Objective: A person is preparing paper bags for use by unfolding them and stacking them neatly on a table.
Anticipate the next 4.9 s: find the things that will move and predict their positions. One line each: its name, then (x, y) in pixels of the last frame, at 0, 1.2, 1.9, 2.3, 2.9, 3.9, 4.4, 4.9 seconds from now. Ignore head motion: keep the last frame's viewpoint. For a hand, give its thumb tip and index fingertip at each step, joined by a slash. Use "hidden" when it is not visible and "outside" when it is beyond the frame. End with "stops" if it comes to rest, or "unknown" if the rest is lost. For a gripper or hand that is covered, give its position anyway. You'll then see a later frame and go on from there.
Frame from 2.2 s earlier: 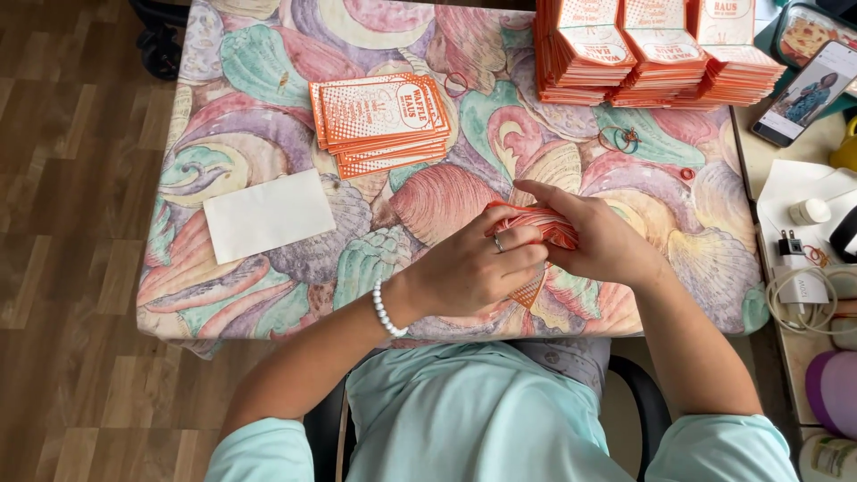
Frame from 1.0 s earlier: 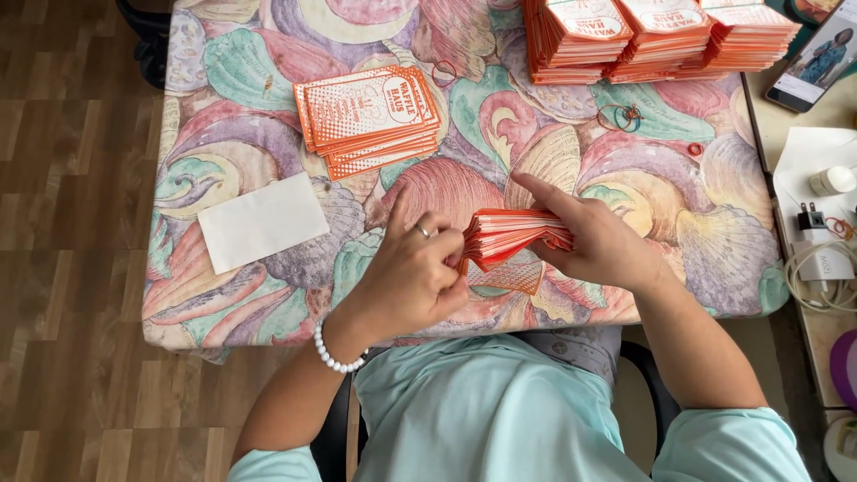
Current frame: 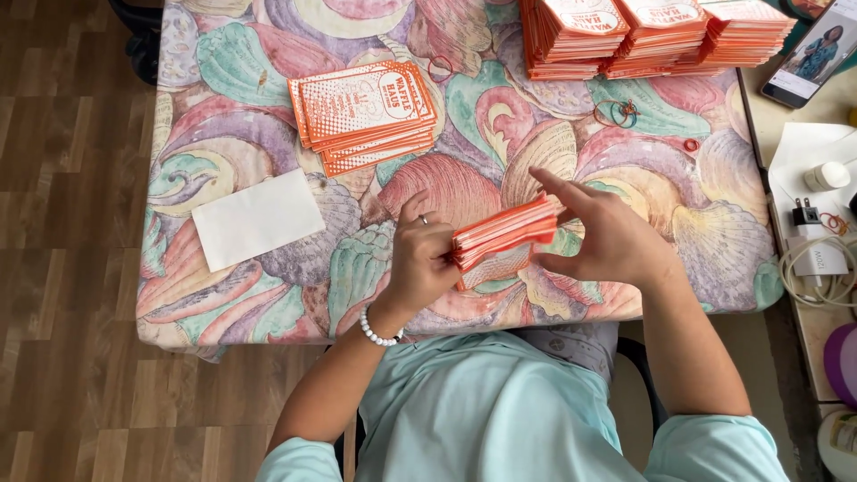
banded bundle of orange paper bags: (503, 241) (507, 257) (497, 298) (493, 299) (481, 235) (469, 201) (479, 217) (459, 224)
left hand: (484, 253)/(458, 266) (486, 270)/(454, 271) (500, 329)/(500, 327) (496, 336)/(497, 332) (464, 248)/(445, 249) (457, 203)/(443, 173) (477, 227)/(447, 194) (461, 221)/(449, 206)
right hand: (543, 263)/(533, 171) (509, 279)/(505, 252) (511, 304)/(513, 298) (539, 286)/(546, 284) (502, 279)/(495, 190) (480, 203)/(485, 189) (486, 224)/(500, 175) (455, 248)/(465, 208)

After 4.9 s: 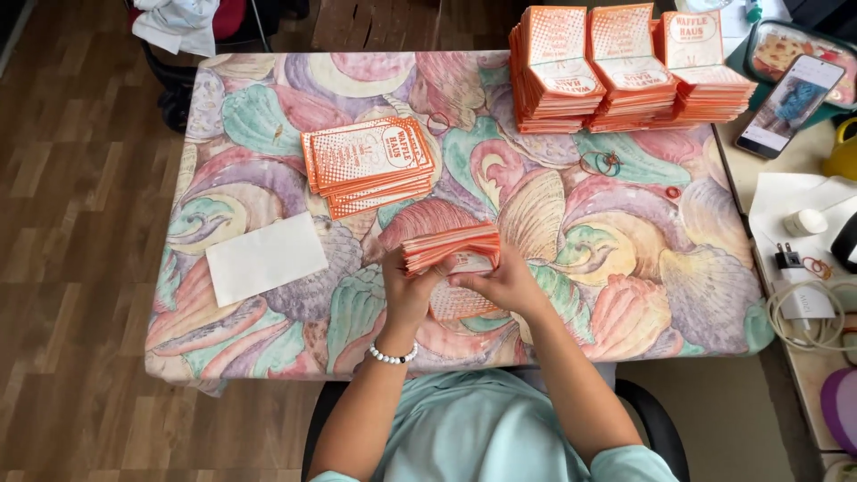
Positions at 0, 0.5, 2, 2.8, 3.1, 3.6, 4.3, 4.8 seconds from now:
banded bundle of orange paper bags: (453, 262) (468, 278) (486, 91) stops
loose stack of orange paper bags: (368, 163) (368, 163) (370, 163) (380, 159) (384, 165) (391, 162) (398, 167) (406, 165)
left hand: (455, 259)/(443, 246) (482, 286)/(468, 259) (337, 152)/(294, 141) (356, 163)/(318, 155) (360, 176)/(324, 162) (365, 177)/(324, 159) (361, 178)/(335, 125) (350, 142)/(358, 139)
right hand: (449, 285)/(458, 247) (484, 291)/(491, 273) (497, 111)/(502, 124) (408, 164)/(431, 146) (422, 170)/(437, 152) (411, 176)/(437, 157) (432, 166)/(436, 138) (430, 162)/(440, 135)

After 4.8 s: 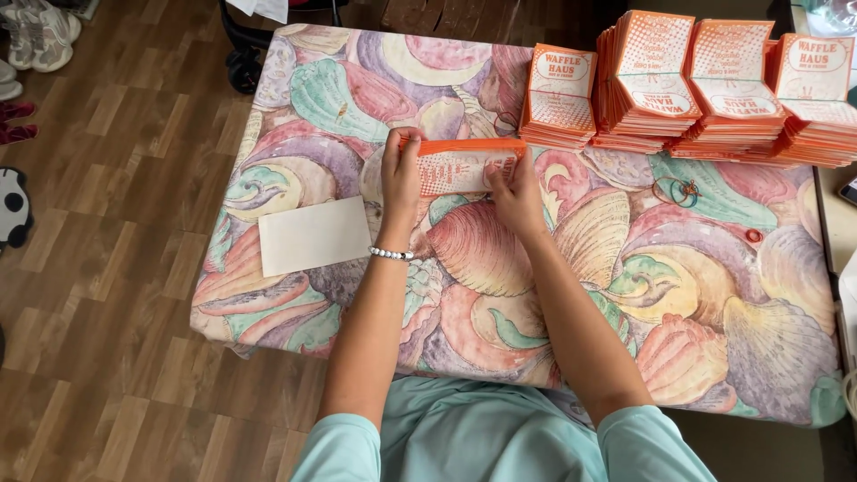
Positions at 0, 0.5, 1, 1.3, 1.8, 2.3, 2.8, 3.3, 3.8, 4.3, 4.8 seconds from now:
loose stack of orange paper bags: (465, 166) (442, 169) stops
Waffle Haus paper bag: hidden hidden hidden hidden hidden (525, 294) (531, 335) (531, 335) hidden hidden hidden
Waffle Haus paper bag: hidden hidden hidden hidden hidden hidden hidden (563, 318) (532, 330) (515, 330) hidden
Waffle Haus paper bag: hidden (469, 147) (540, 254) (540, 266) (544, 287) (666, 327) (625, 299) (576, 317) (742, 297) (612, 328) (540, 321)
left hand: (414, 136)/(422, 133) (402, 113)/(395, 120) (482, 268)/(493, 262) (482, 275)/(492, 251) (496, 269)/(489, 237) (479, 272)/(480, 272) (500, 293)/(506, 255) (504, 284)/(504, 291) (474, 298)/(480, 297) (434, 243)/(449, 235) (405, 194)/(416, 184)
right hand: (491, 166)/(506, 139) (509, 151)/(514, 164) (581, 245)/(587, 224) (614, 260)/(593, 244) (581, 276)/(588, 265) (714, 304)/(737, 327) (672, 299)/(678, 278) (622, 291)/(635, 276) (808, 305)/(808, 288) (670, 300)/(680, 287) (618, 336)/(586, 313)

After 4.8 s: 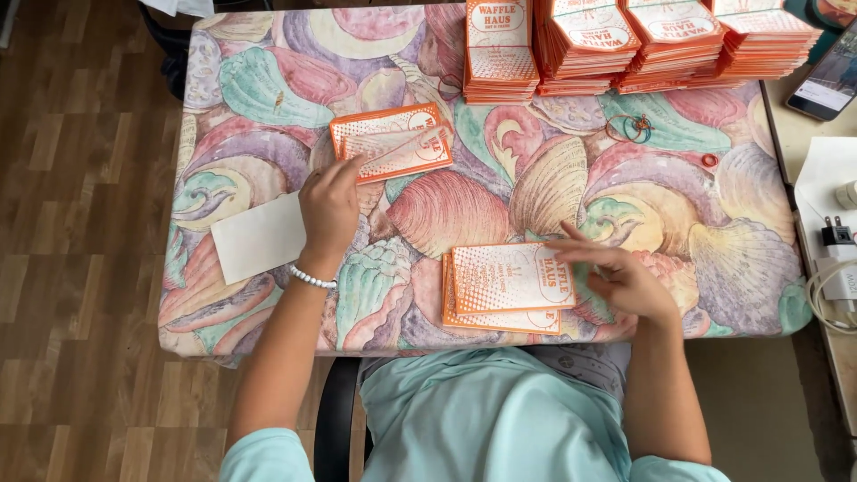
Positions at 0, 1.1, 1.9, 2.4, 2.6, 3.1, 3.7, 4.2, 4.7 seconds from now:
Waffle Haus paper bag: hidden hidden (499, 239) (515, 277) (508, 284) hidden hidden hidden hidden
Waffle Haus paper bag: hidden hidden hidden hidden hidden (499, 237) (496, 282) hidden hidden
Waffle Haus paper bag: (398, 149) (519, 208) (541, 239) (731, 212) (632, 229) (594, 240) (532, 277) (509, 280) (509, 280)
Waffle Haus paper bag: hidden hidden hidden hidden hidden hidden hidden (393, 150) (462, 221)
left hand: (357, 173)/(366, 160) (437, 218)/(454, 207) (434, 231)/(438, 231) (449, 261)/(468, 260) (452, 251)/(474, 236) (452, 231)/(454, 227) (423, 237)/(434, 235) (362, 176)/(370, 163) (399, 228)/(407, 217)
right hand: (591, 278)/(555, 261) (585, 219)/(600, 181) (595, 219)/(603, 218) (748, 206)/(757, 208) (672, 212)/(687, 225) (657, 228)/(674, 242) (578, 260)/(568, 264) (588, 256)/(563, 241) (521, 208)/(518, 180)

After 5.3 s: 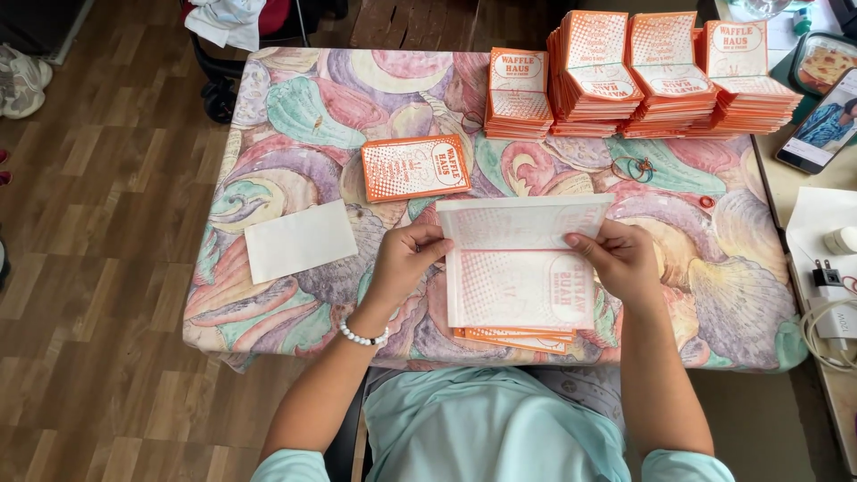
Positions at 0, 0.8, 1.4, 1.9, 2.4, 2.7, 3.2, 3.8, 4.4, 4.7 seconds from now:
Waffle Haus paper bag: (521, 257) (519, 290) hidden hidden hidden hidden hidden hidden hidden hidden
Waffle Haus paper bag: hidden hidden hidden (509, 256) (519, 292) (505, 279) hidden hidden hidden hidden
Waffle Haus paper bag: hidden (409, 173) (522, 247) (539, 258) (703, 245) (550, 295) (521, 286) (522, 289) hidden hidden
Waffle Haus paper bag: hidden hidden hidden hidden hidden hidden hidden (497, 238) (520, 286) (524, 257)
left hand: (452, 242)/(454, 234) (355, 188)/(354, 186) (452, 229)/(454, 225) (457, 242)/(456, 241) (460, 277)/(478, 275) (440, 265)/(462, 256) (389, 195)/(399, 182) (453, 237)/(453, 221) (468, 257)/(459, 250) (474, 244)/(471, 229)
right hand: (568, 236)/(570, 241) (577, 290)/(543, 283) (561, 232)/(570, 242) (599, 241)/(592, 243) (763, 247)/(773, 242) (615, 290)/(581, 268) (587, 283)/(557, 270) (566, 214)/(559, 202) (570, 257)/(559, 246) (568, 238)/(574, 222)

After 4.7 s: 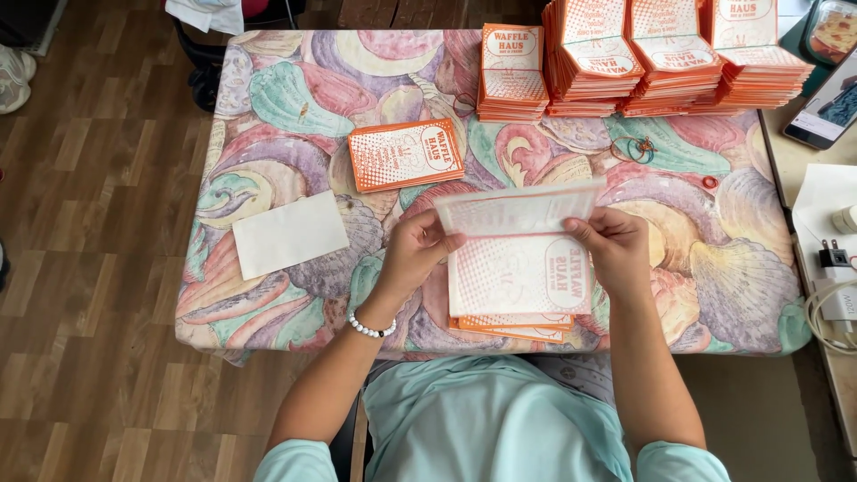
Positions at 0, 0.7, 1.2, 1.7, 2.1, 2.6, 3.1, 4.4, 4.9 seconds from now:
Waffle Haus paper bag: (518, 246) (584, 270) (516, 291) hidden hidden hidden hidden hidden hidden
Waffle Haus paper bag: hidden hidden hidden (520, 254) (518, 275) hidden hidden hidden hidden
Waffle Haus paper bag: hidden (470, 230) (483, 209) (506, 252) (423, 192) (513, 276) stops
left hand: (466, 234)/(462, 219) (415, 218)/(414, 213) (417, 209)/(416, 203) (443, 231)/(442, 223) (366, 196)/(364, 189) (455, 259)/(469, 265) (386, 205)/(389, 178) (460, 246)/(466, 233) (461, 241)/(467, 244)
right hand: (565, 225)/(571, 208) (644, 249)/(638, 237) (584, 243)/(578, 213) (570, 237)/(568, 247) (565, 272)/(541, 262) (601, 270)/(575, 239) (595, 264)/(578, 240) (574, 239)/(578, 207) (569, 236)/(585, 225)

